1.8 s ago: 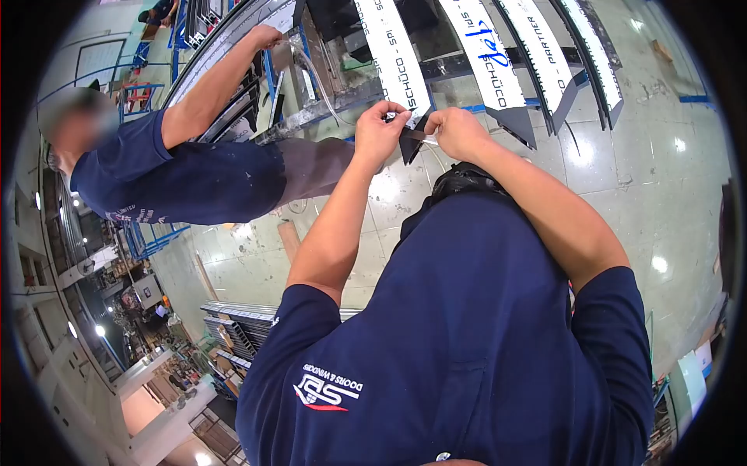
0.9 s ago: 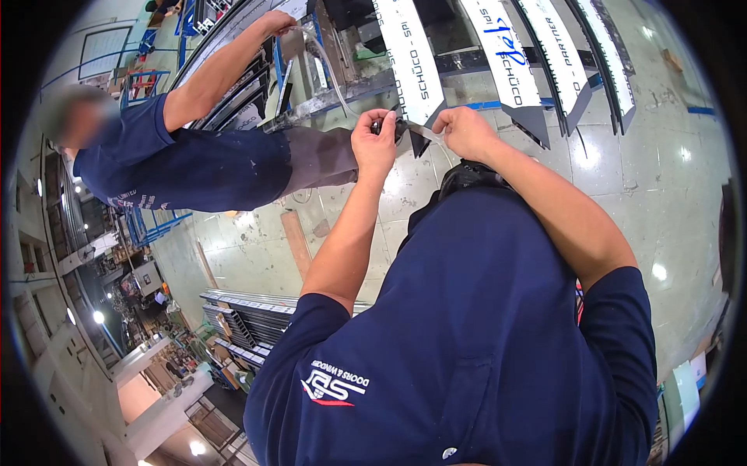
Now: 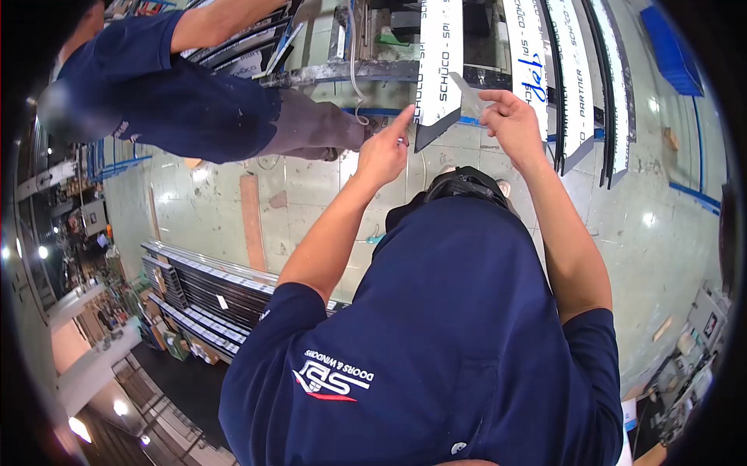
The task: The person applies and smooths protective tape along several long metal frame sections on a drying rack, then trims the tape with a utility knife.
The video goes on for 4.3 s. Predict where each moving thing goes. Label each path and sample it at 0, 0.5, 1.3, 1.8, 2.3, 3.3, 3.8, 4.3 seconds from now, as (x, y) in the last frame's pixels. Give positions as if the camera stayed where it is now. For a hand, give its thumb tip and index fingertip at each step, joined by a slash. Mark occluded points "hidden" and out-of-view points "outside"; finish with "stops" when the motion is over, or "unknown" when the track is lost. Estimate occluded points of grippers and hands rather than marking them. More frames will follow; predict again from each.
thin metal knife blade: (469, 94) (486, 99) (500, 78) (534, 95) (556, 116) (534, 159) (544, 160) (595, 157)
small black rubber offcut: (402, 140) hidden hidden hidden hidden (500, 150) (517, 156) (524, 153)
left hand: (399, 141)/(405, 113) (414, 147)/(422, 108) (413, 167)/(444, 146) (448, 152)/(482, 134) (463, 153)/(473, 152) (527, 160)/(528, 152) (542, 164)/(535, 165) (540, 154)/(537, 139)
right hand: (486, 116)/(479, 99) (506, 124)/(499, 105) (508, 102)/(509, 85) (541, 123)/(544, 103) (557, 144)/(560, 124) (545, 188)/(544, 163) (546, 188)/(543, 176) (600, 174)/(598, 176)

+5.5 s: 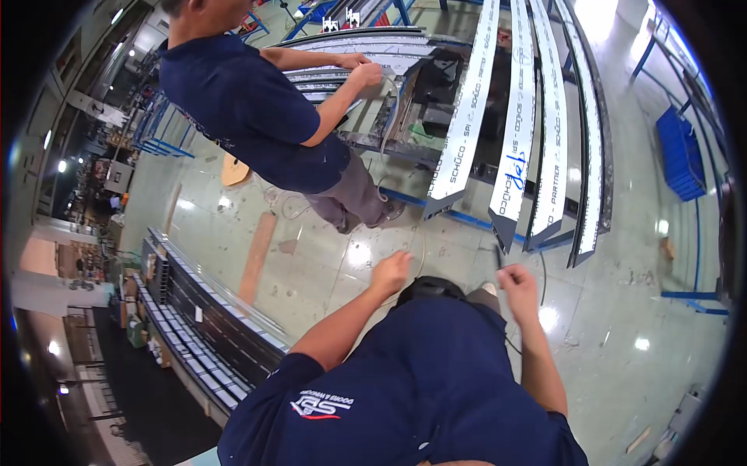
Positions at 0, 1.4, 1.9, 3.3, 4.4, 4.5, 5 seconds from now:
thin metal knife blade: (498, 259) (334, 233) (265, 256) (198, 254) (261, 198) (285, 230) (286, 358)
left hand: (408, 256)/(408, 257) (273, 284)/(274, 293) (261, 321)/(262, 323) (203, 296)/(206, 294) (220, 233)/(222, 232) (224, 223)/(227, 223) (294, 194)/(294, 197)
right hand: (499, 273)/(499, 276) (345, 232)/(348, 230) (272, 256)/(276, 253) (200, 253)/(203, 251) (259, 208)/(264, 209) (280, 240)/(286, 243) (301, 364)/(300, 364)

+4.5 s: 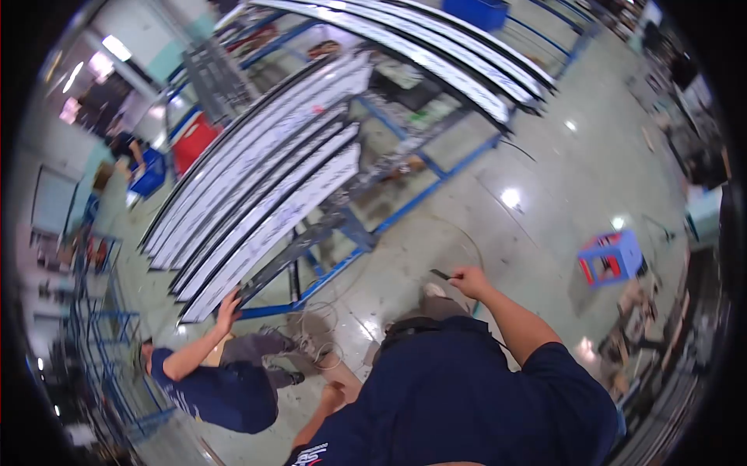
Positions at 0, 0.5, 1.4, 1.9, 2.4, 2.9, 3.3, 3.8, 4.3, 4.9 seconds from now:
thin metal knife blade: (441, 275) (538, 357) (623, 225) hidden hidden hidden (496, 15) (526, 50) (517, 37) (537, 47)
left hand: (339, 387)/(340, 383) (402, 249)/(402, 254) (618, 94)/(616, 92) (559, 105)/(554, 108) (548, 80)/(546, 80) (556, 87)/(558, 94) (590, 123)/(590, 126) (590, 150)/(588, 154) (556, 100)/(555, 103) (502, 116)/(500, 118)
right hand: (452, 283)/(457, 281) (548, 340)/(547, 342) (622, 228)/(622, 231) (640, 168)/(641, 173) (593, 65)/(592, 66) (534, 29)/(535, 30) (501, 15)/(498, 16) (531, 49)/(528, 49) (523, 38)/(520, 39) (545, 50)/(541, 50)

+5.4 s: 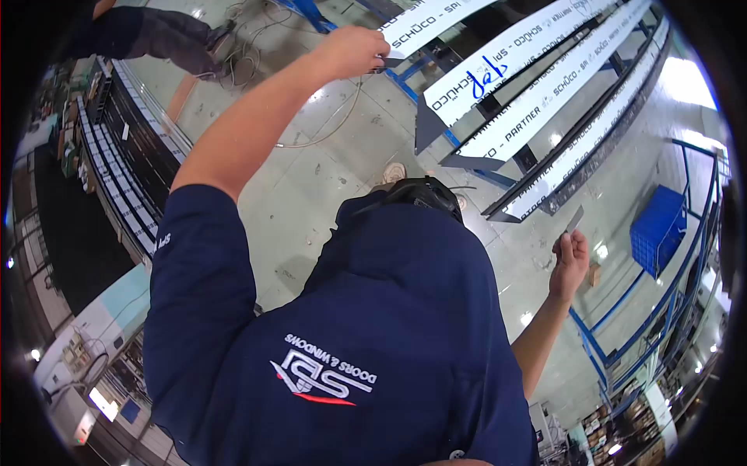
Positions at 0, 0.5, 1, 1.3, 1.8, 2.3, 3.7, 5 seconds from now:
thin metal knife blade: (573, 223) (565, 224) (559, 231) (554, 219) (541, 205) (543, 215) (564, 252) (659, 283)
left hand: (380, 62)/(382, 58) (429, 101)/(428, 96) (430, 101)/(429, 98) (429, 100)/(430, 96) (429, 101)/(432, 97) (409, 111)/(426, 112) (403, 63)/(376, 37) (675, 225)/(675, 225)
right hand: (566, 236)/(567, 228) (558, 237)/(560, 230) (553, 243)/(555, 236) (548, 232)/(550, 224) (535, 221)/(539, 212) (536, 231)/(539, 222) (558, 267)/(560, 261) (657, 285)/(656, 285)

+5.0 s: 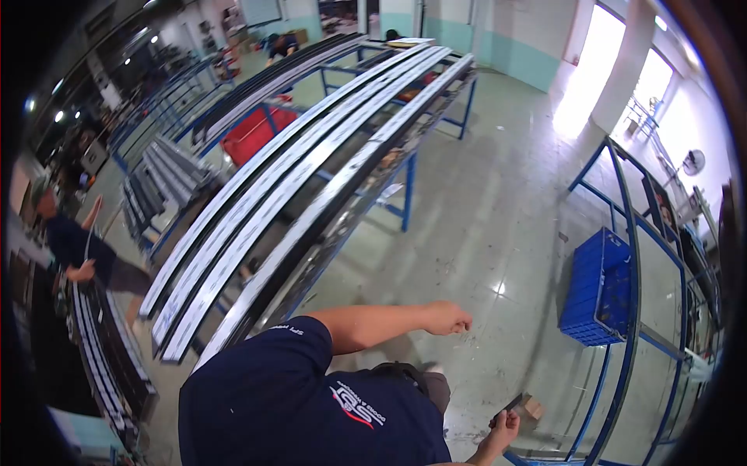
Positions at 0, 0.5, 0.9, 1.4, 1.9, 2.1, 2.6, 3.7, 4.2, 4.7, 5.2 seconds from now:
thin metal knife blade: (511, 405) (590, 227) (565, 241) (573, 219) (574, 119) (567, 123) (566, 106) (497, 59) (467, 50) stops
left hand: (455, 327)/(463, 324) (401, 269)/(399, 273) (439, 192)/(436, 192) (522, 111)/(519, 112) (504, 99)/(501, 100) (499, 67)/(496, 66) (478, 52)/(471, 49) stops
right hand: (504, 410)/(506, 411) (591, 233)/(591, 235) (565, 245)/(565, 247) (571, 217)/(569, 220) (574, 121)/(575, 121) (568, 124)/(569, 124) (566, 106)/(566, 106) (500, 60)/(500, 61) (470, 51)/(470, 51) stops

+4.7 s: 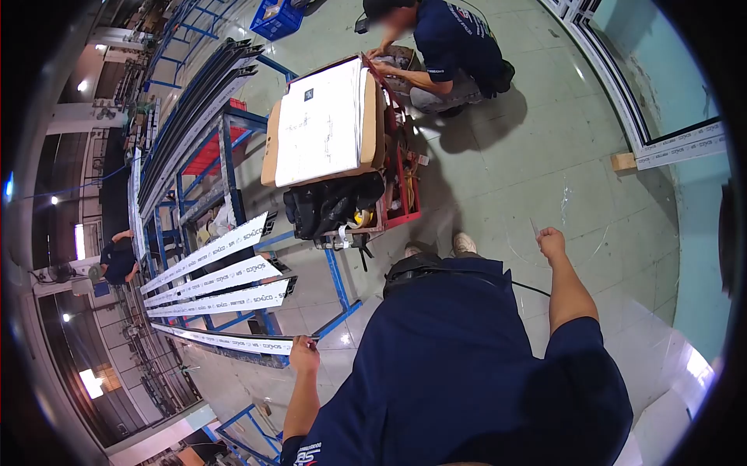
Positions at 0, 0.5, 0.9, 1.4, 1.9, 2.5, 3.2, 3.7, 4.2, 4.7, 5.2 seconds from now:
thin metal knife blade: (535, 228) (527, 213) (536, 218) (537, 212) (533, 214) (537, 207) (535, 205) (543, 212) (525, 194) (535, 204) (530, 196)
right hand: (536, 237)/(538, 236) (530, 222)/(532, 221) (538, 228)/(540, 227) (541, 222)/(542, 221) (537, 225)/(538, 223) (541, 217)/(542, 216) (540, 214)/(541, 213) (545, 215)/(547, 215) (532, 202)/(532, 202) (537, 214)/(539, 212) (533, 204)/(535, 203)

